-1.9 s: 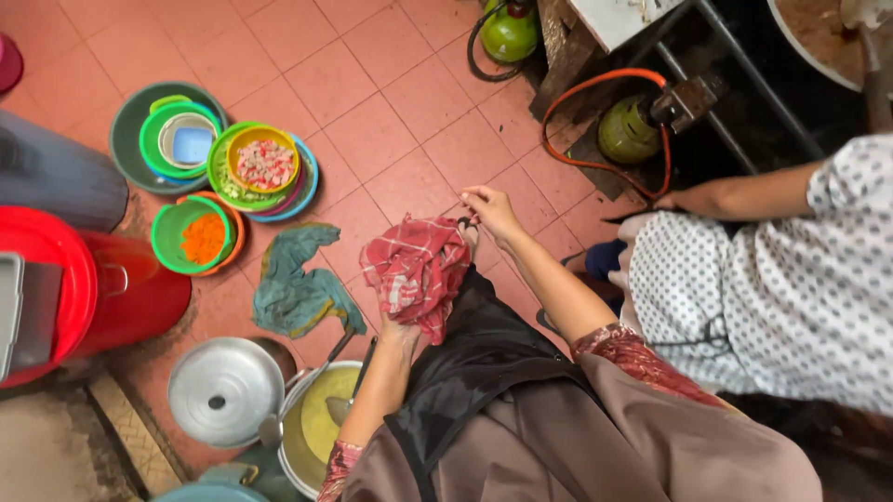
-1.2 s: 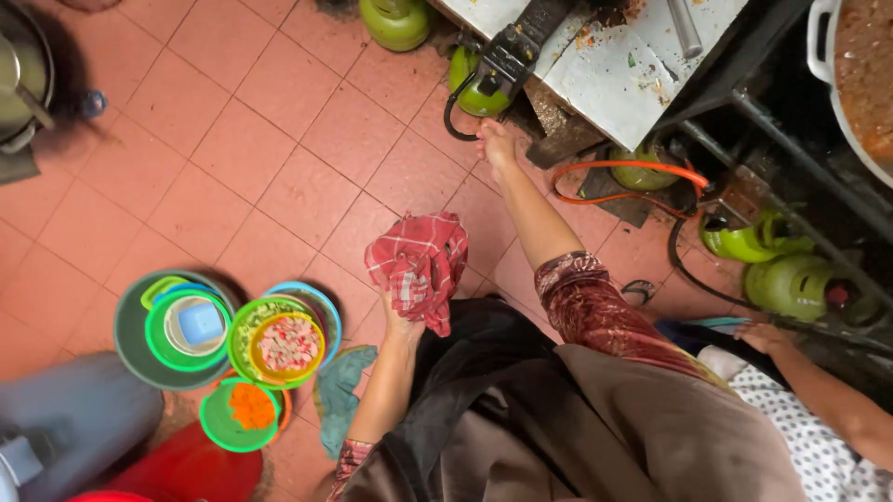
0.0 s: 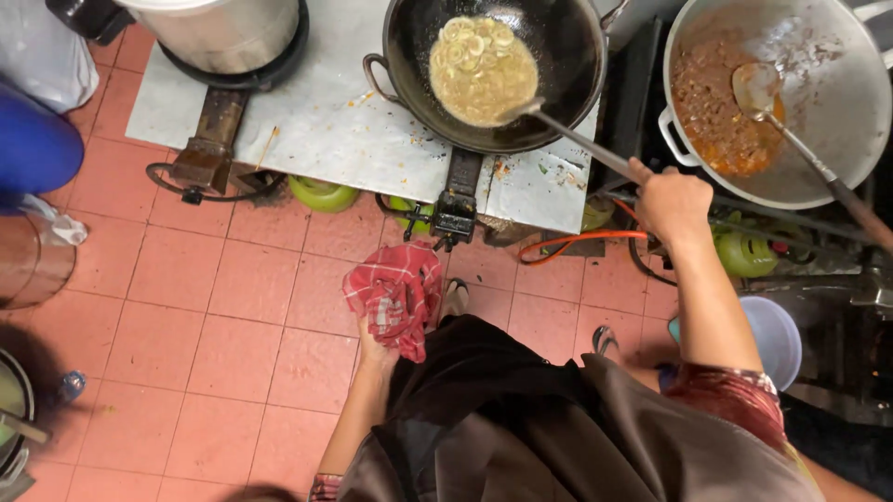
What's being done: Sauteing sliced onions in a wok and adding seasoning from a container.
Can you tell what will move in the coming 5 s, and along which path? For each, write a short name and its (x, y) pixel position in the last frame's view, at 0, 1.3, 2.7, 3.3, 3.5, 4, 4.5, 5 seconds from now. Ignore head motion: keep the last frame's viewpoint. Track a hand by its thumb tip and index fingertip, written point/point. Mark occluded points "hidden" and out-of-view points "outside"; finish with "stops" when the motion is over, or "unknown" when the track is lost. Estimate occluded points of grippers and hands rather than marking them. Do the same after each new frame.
red checkered cloth: (395, 296) (393, 224) (402, 223) (401, 224) (408, 224) (406, 225) (380, 227) (402, 210)
long all-metal spatula: (575, 137) (499, 110) (536, 147) (497, 135) (540, 147) (528, 84) (582, 78) (553, 31)
left hand: (378, 295)/(394, 279) (373, 221)/(389, 210) (381, 224)/(398, 214) (382, 224)/(397, 214) (394, 223)/(405, 211) (388, 223)/(401, 210) (363, 225)/(380, 216) (384, 206)/(403, 195)
right hand: (643, 190)/(630, 160) (525, 170)/(530, 142) (576, 201)/(573, 172) (551, 187)/(550, 161) (589, 195)/(585, 168) (574, 128)/(581, 108) (632, 98)/(644, 93) (616, 55)/(623, 57)

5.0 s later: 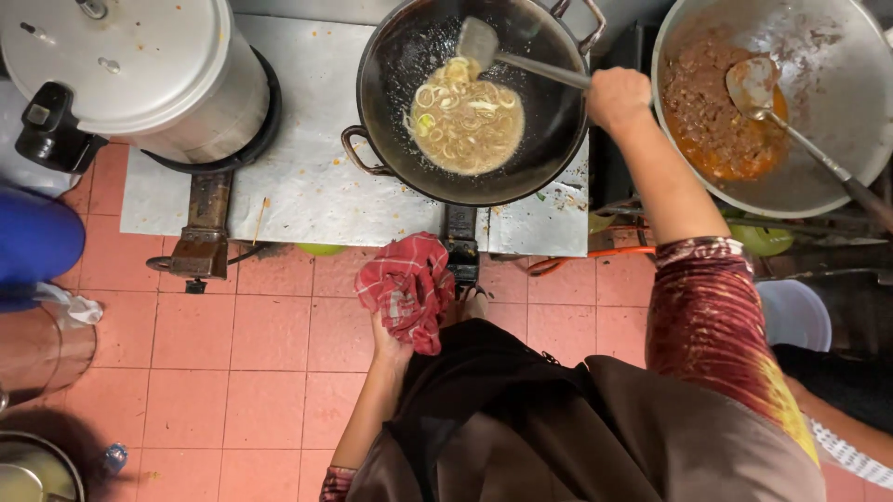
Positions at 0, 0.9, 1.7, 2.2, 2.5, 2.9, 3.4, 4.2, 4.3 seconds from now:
red checkered cloth: (406, 287) (418, 270) (363, 269) (348, 274) (349, 274) (371, 282) (362, 248) (351, 150) (351, 149)
long all-metal spatula: (532, 66) (604, 66) (476, 149) (555, 154) (525, 116) (570, 136) (500, 125) (543, 180) (516, 154)
left hand: (388, 287)/(405, 271) (399, 268)/(414, 250) (345, 274)/(359, 260) (328, 276)/(347, 262) (331, 279)/(349, 264) (350, 285)/(366, 269) (347, 257)/(362, 240) (353, 153)/(332, 149) (354, 152)/(331, 147)
right hand: (602, 94)/(609, 93) (652, 57)/(651, 52) (543, 171)/(552, 166) (608, 160)/(626, 154) (577, 135)/(585, 138) (621, 136)/(631, 137) (544, 174)/(549, 170) (594, 233)/(594, 212) (552, 211)/(563, 193)

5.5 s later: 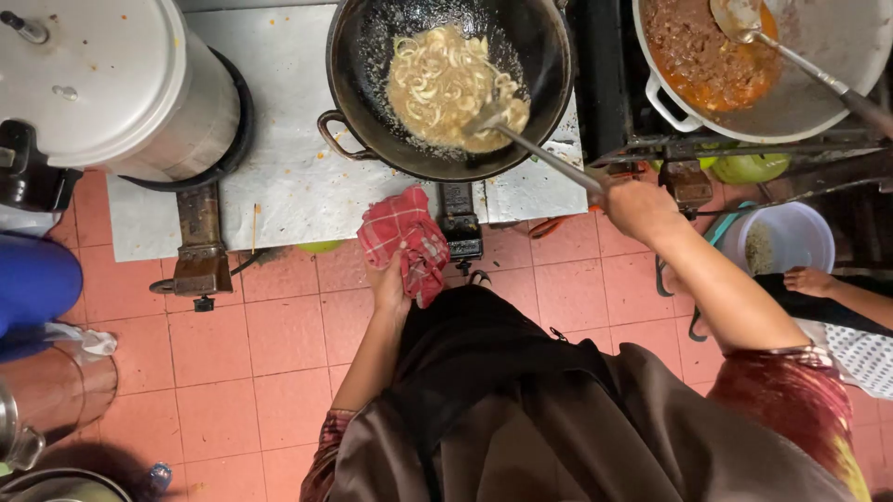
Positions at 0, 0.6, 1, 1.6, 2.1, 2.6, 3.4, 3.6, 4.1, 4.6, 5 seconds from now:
red checkered cloth: (403, 241) (397, 248) (398, 247) (402, 244) (337, 176) (342, 152) (349, 186) (359, 215) (392, 228) (401, 233) (399, 239)
long all-metal spatula: (546, 156) (482, 149) (521, 119) (555, 151) (453, 111) (517, 126) (532, 82) (539, 56) (490, 13) (573, 33) (509, 30)
left hand: (402, 244)/(378, 230) (396, 251)/(371, 237) (397, 249)/(372, 234) (400, 246)/(380, 230) (331, 177)/(306, 176) (345, 147)/(317, 147) (349, 183)/(321, 179) (359, 214)/(330, 207) (394, 230)/(374, 224) (403, 232)/(379, 227) (402, 240)/(376, 236)
right hand: (596, 191)/(602, 177) (552, 178)/(554, 177) (567, 162)/(575, 141) (610, 190)/(617, 177) (506, 163)/(509, 156) (564, 174)/(574, 153) (599, 120)/(600, 94) (613, 83)/(617, 71) (576, 18)/outside (647, 4)/outside (585, 12)/(586, 6)

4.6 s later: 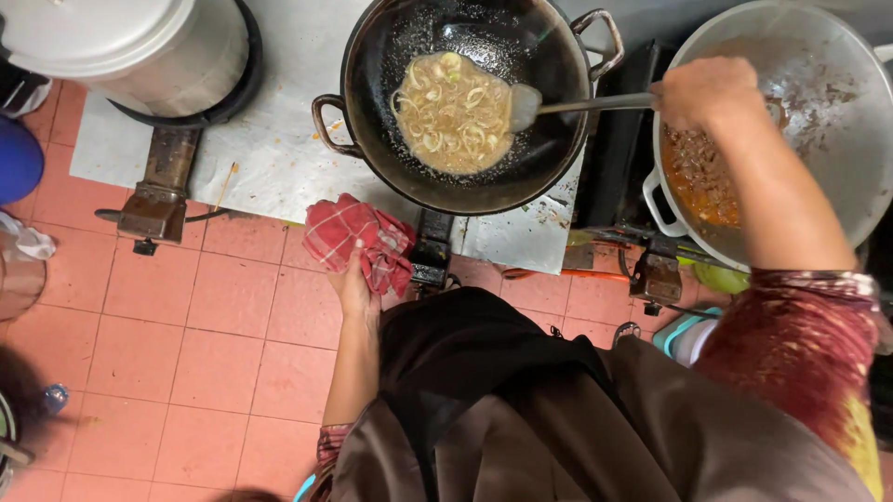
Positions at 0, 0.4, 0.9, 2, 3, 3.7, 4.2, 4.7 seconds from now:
red checkered cloth: (359, 241) (354, 247) (337, 260) (289, 228) (263, 236) (286, 255) (302, 282) (315, 294)
long all-metal spatula: (586, 105) (524, 82) (513, 161) (502, 118) (452, 109) (461, 166) (472, 145) (517, 163)
left hand: (360, 242)/(340, 228) (354, 249)/(333, 236) (335, 257)/(318, 243) (285, 228)/(279, 212) (258, 236)/(256, 215) (279, 257)/(289, 246) (298, 283)/(292, 264) (312, 297)/(306, 275)
right hand: (661, 103)/(664, 98) (600, 91)/(603, 85) (595, 156)/(591, 151) (551, 162)/(550, 141) (517, 181)/(510, 151) (515, 218)/(520, 204) (515, 186)/(521, 177) (566, 209)/(565, 193)

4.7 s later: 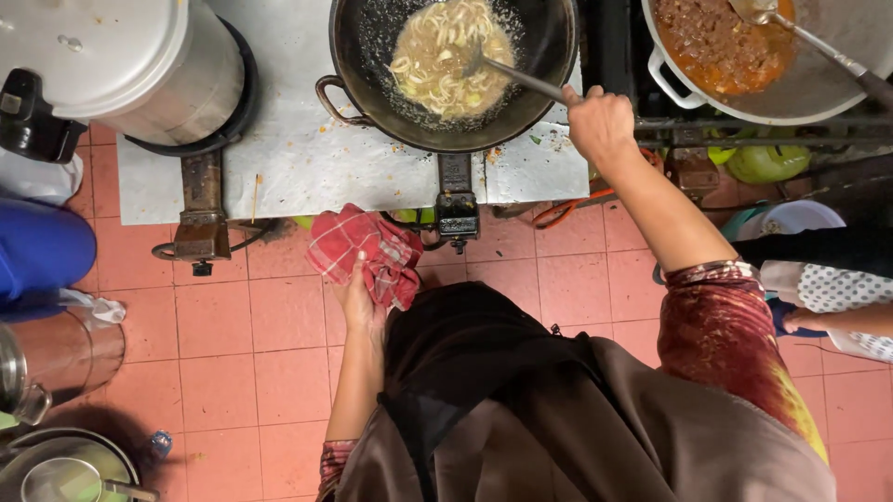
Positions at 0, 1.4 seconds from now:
red checkered cloth: (364, 252) (370, 278)
long all-metal spatula: (519, 77) (521, 110)
left hand: (362, 253)/(352, 239) (367, 277)/(355, 261)
right hand: (579, 109)/(573, 95) (453, 253)/(461, 258)

